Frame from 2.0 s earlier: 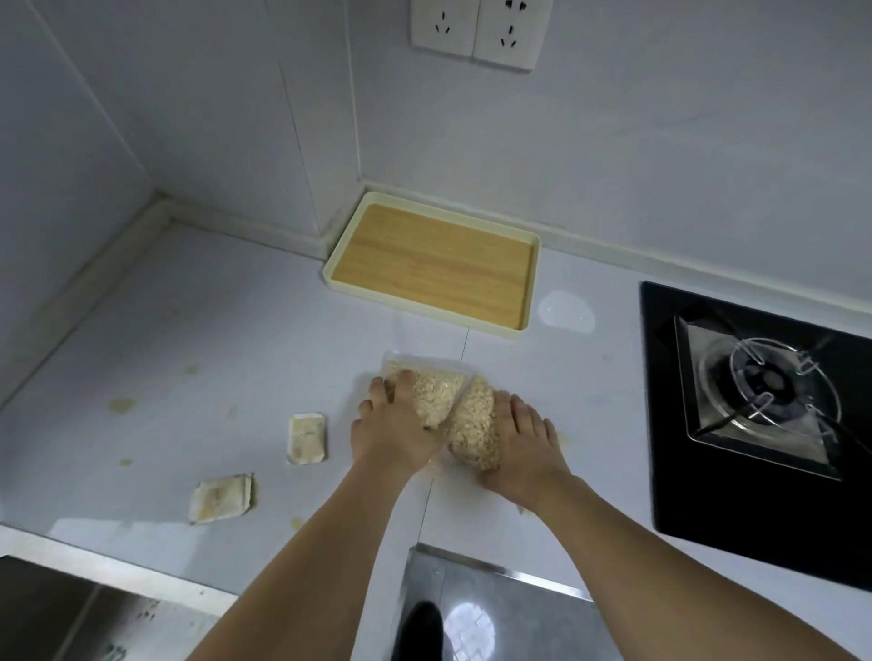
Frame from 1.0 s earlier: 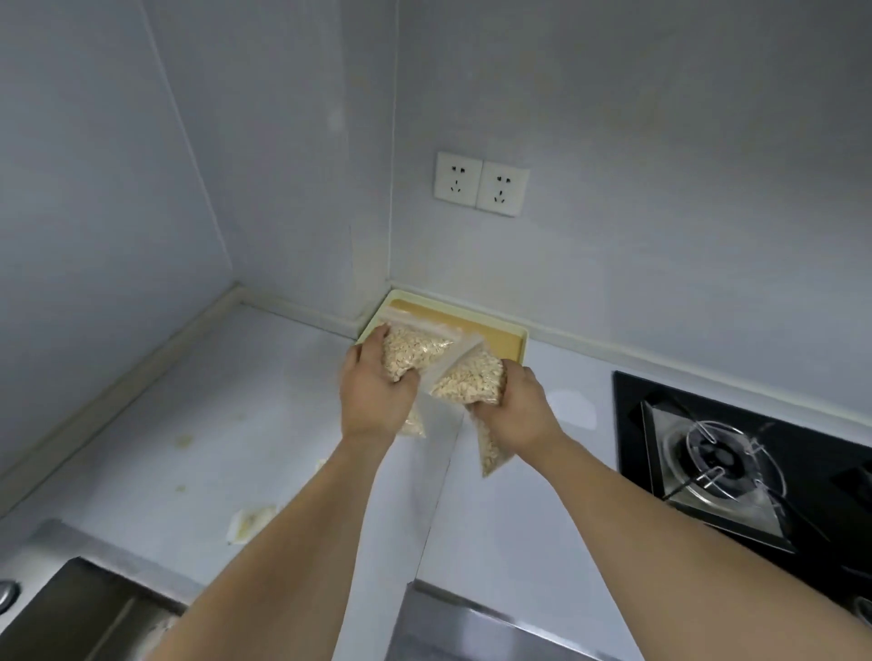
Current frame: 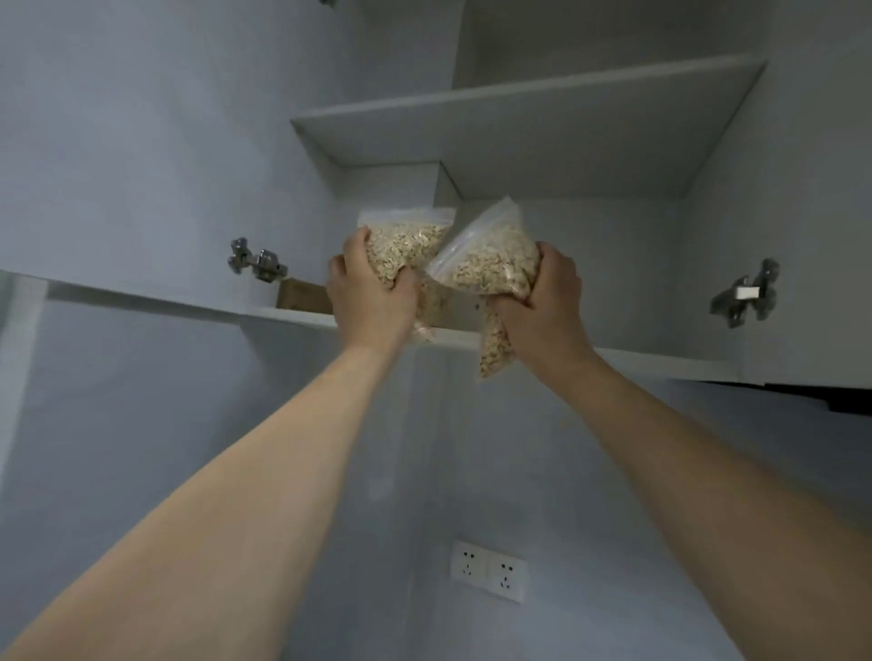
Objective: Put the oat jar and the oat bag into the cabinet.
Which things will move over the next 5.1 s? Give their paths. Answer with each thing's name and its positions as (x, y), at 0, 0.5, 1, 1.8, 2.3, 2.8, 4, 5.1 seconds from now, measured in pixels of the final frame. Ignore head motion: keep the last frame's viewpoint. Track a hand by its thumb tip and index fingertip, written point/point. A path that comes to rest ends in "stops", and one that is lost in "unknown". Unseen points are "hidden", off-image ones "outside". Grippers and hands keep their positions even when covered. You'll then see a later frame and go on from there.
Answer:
clear bag of oats: (406, 252) (515, 245) (524, 326) (474, 318) stops
clear bag of oats: (490, 267) (581, 256) (577, 328) (533, 320) hidden hidden hidden hidden
white cabinet door with black knob: (116, 150) (116, 150) (116, 150) (116, 150) (88, 20) outside (360, 113) (351, 115)
white cabinet door with black knob: (817, 191) (817, 191) (817, 191) (817, 191) (817, 191) (817, 191) (817, 191) outside
left hand: (406, 266)/(365, 227) (510, 249)/(485, 238) (519, 298)/(509, 309) (178, 192)/(149, 132) outside (243, 201)/(233, 203) (430, 298)/(412, 264) outside/(850, 39)
right hand: (487, 292)/(520, 255) (583, 253)/(625, 240) (577, 299)/(585, 311) (271, 222)/(291, 187) (151, 214)/(145, 158) (328, 178)/(286, 84) (479, 248)/(444, 205) unknown

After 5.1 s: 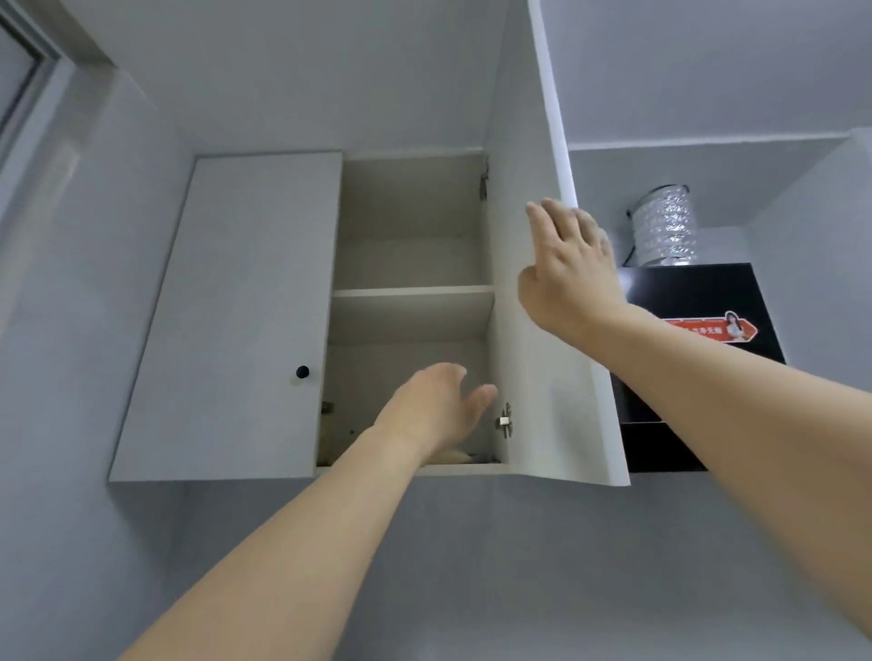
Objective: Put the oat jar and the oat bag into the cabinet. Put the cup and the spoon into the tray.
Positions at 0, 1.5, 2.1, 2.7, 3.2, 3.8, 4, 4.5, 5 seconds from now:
white cabinet door with black knob: (552, 266) (417, 307) (420, 334) (426, 354) (424, 354) (424, 354) hidden hidden hidden
left hand: (490, 385)/(465, 376) (342, 427)/(324, 385) (352, 440)/(338, 406) (353, 446)/(341, 416) (359, 475)/(351, 439) (344, 651)/(336, 608) outside outside outside
right hand: (537, 268)/(535, 202) (391, 425)/(395, 382) (392, 432)/(397, 393) (395, 432)/(402, 403) (396, 464)/(405, 427) outside/(406, 629) outside outside outside

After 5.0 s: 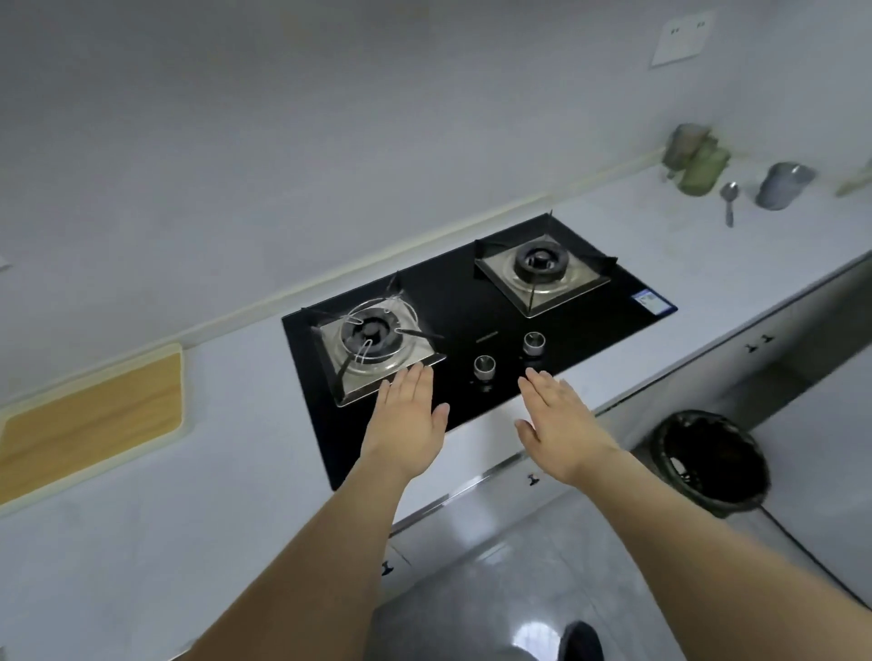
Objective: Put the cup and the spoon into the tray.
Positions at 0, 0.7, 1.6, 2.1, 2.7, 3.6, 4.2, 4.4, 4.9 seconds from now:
green ribbed mug: (704, 169) (704, 169) (704, 169) (704, 169) (725, 156) (659, 275) (301, 560) (211, 563) outside
blue-gray glass tumbler: (783, 185) (783, 185) (783, 185) (783, 185) (788, 173) (721, 259) (396, 502) (316, 472) (105, 416)
left hand: (442, 398)/(427, 359) (643, 298)/(623, 274) (752, 176)/(735, 156) (720, 156)/(721, 124) (737, 160)/(715, 136) (668, 276)/(601, 258) (322, 545)/(219, 556) (232, 549)/(140, 563) (13, 485)/outside
right hand: (518, 410)/(521, 366) (720, 307)/(719, 279) (828, 188)/(834, 168) (776, 170)/(815, 141) (781, 174)/(801, 154) (720, 279)/(671, 234) (407, 536)/(346, 455) (322, 499)/(279, 432) (120, 441)/(101, 385)

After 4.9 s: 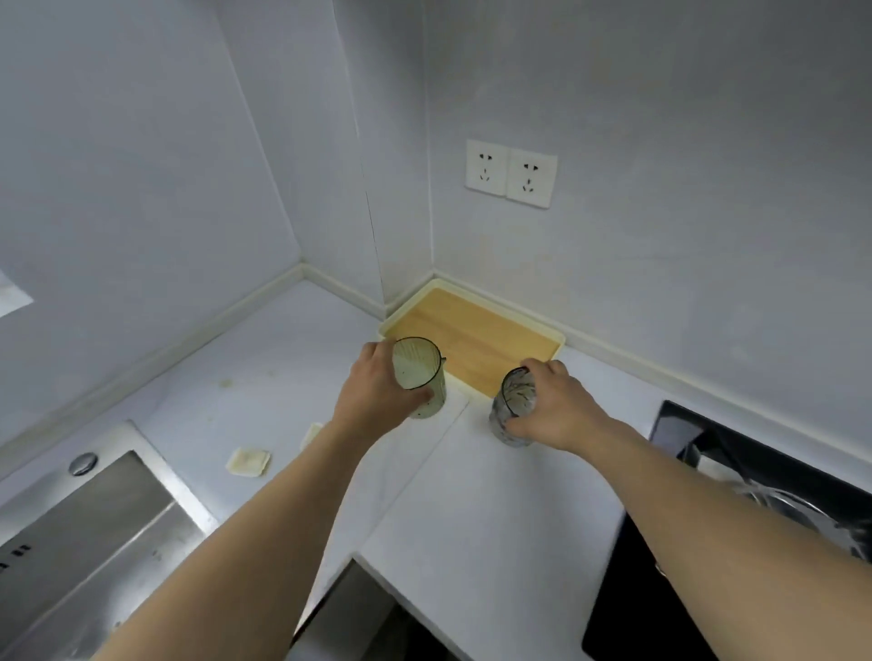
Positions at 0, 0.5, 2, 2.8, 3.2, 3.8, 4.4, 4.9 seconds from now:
green ribbed mug: (418, 375) (428, 283) (437, 283) stops
blue-gray glass tumbler: (516, 405) (490, 315) (493, 308) stops
left hand: (432, 387)/(395, 337) (435, 287)/(412, 257) outside unknown
right hand: (501, 424)/(523, 360) (469, 316)/(492, 282) outside unknown

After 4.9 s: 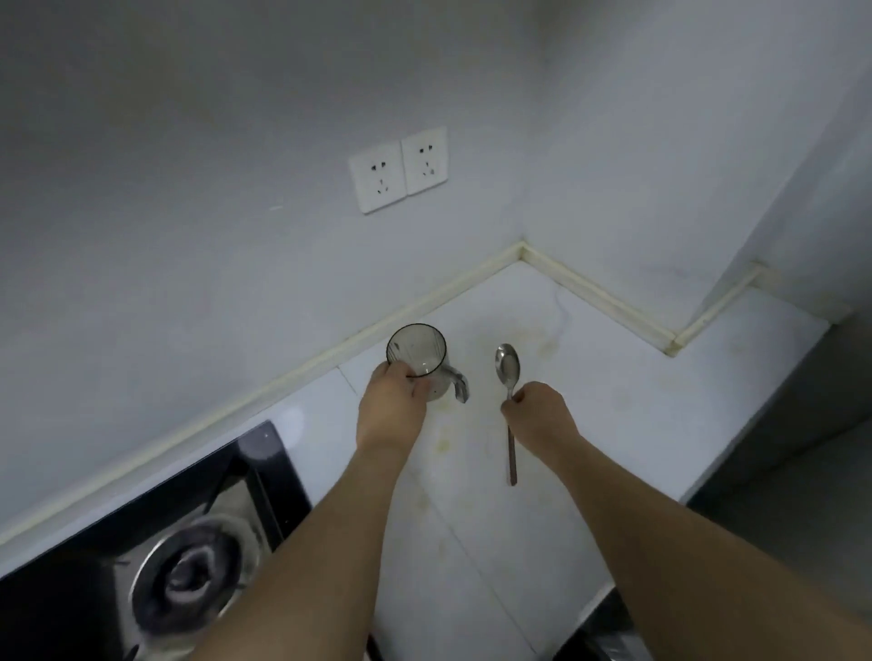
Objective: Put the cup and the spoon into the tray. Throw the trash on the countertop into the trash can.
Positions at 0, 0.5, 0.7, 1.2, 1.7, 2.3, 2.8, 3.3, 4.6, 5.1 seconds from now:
smoky gray ribbed mug: (420, 360) outside outside hidden hidden hidden hidden outside hidden hidden
metal spoon: (510, 409) outside outside hidden hidden hidden outside outside outside outside
left hand: (424, 377)/(416, 381) outside outside unknown
right hand: (512, 405)/(514, 415) outside outside unknown

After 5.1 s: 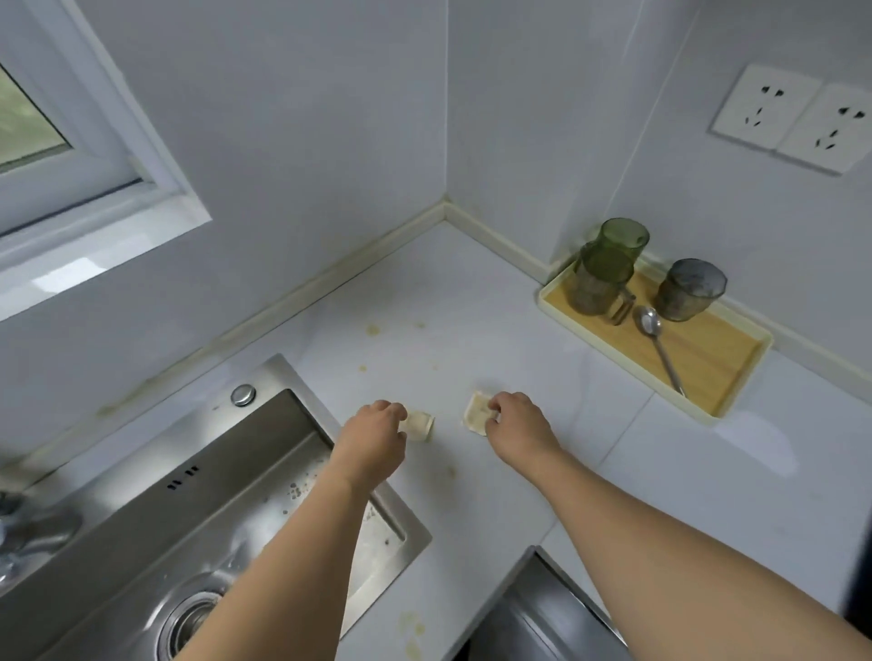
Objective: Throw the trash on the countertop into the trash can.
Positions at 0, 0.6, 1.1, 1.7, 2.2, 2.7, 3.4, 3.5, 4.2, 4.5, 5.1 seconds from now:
stained used tea bag: (414, 425) (420, 423) (497, 408) (821, 655) outside outside hidden hidden outside outside hidden
stained used tea bag: (480, 413) (473, 414) (556, 440) outside outside hidden hidden hidden outside hidden hidden
left hand: (397, 428)/(404, 411) (402, 420)/(409, 413) (482, 402)/(496, 393) (822, 653)/(818, 647) outside unknown
right hand: (495, 417)/(491, 403) (485, 405)/(485, 397) (572, 436)/(570, 427) outside outside unknown

